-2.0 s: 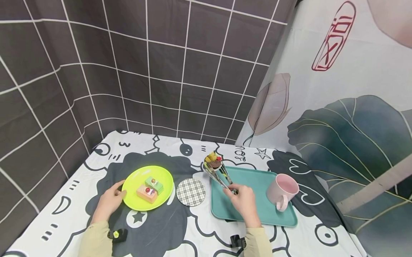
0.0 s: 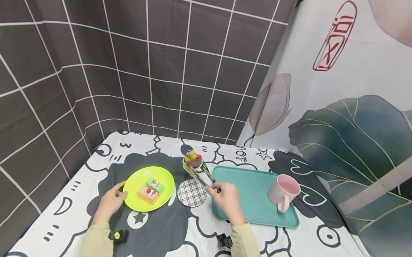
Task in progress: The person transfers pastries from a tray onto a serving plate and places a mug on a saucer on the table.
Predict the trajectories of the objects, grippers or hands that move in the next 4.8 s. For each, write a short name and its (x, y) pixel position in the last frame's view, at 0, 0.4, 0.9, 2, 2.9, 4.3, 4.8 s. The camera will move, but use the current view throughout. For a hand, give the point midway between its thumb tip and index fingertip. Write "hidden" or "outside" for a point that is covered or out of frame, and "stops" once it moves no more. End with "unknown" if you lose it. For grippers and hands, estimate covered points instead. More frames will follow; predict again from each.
chocolate cake with fruit topping: (194, 160) (190, 162) (188, 164) (179, 168) (167, 176) (165, 178) (164, 180)
metal tongs: (205, 177) (203, 179) (200, 180) (192, 184) (180, 190) (179, 193) (178, 194)
right hand: (210, 190) (208, 191) (205, 192) (198, 196) (186, 202) stops

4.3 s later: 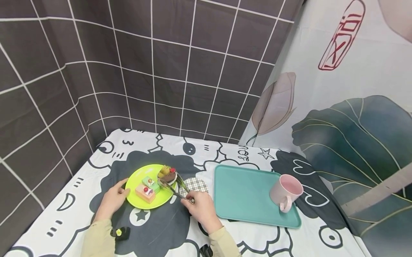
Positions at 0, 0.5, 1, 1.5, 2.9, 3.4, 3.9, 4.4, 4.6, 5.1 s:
metal tongs: (181, 191) (181, 192) (185, 196) (191, 200) (222, 196) (231, 196) (240, 197) (248, 197) stops
right hand: (185, 202) (187, 201) (191, 203) (197, 206) (227, 202) (235, 201) (244, 201) (252, 202) (253, 202) (257, 202)

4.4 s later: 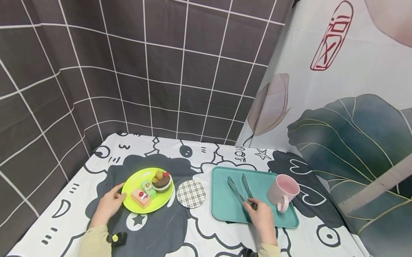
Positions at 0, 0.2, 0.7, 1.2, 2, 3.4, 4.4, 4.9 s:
metal tongs: (245, 198) (245, 197) (247, 197) (248, 197) (251, 204) stops
right hand: (249, 203) (250, 203) (254, 202) (255, 203) (261, 201) (289, 203) (284, 202) (290, 205)

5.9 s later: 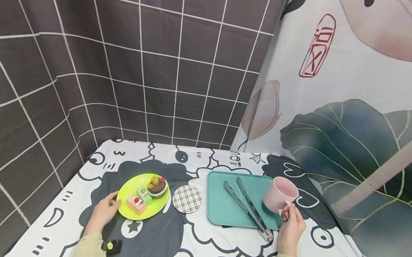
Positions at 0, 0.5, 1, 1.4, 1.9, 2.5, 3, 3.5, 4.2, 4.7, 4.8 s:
pink mug: (281, 195) (280, 191) (277, 190) (271, 188) (263, 188) (254, 186) (243, 182) (234, 183) (222, 184) (216, 183) (216, 182)
right hand: (292, 206) (293, 203) (292, 202) (287, 202) (280, 201) (274, 199) (263, 195) (254, 193) (243, 193) (237, 191) (236, 190)

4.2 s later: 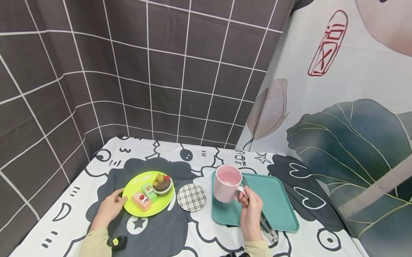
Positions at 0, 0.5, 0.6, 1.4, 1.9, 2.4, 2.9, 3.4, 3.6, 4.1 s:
pink mug: (227, 183) (221, 182) (221, 182) (213, 179) (208, 178) (202, 180) (197, 181) (195, 182) stops
right hand: (248, 194) (242, 191) (242, 190) (233, 185) (228, 184) (221, 185) (215, 186) (214, 187) stops

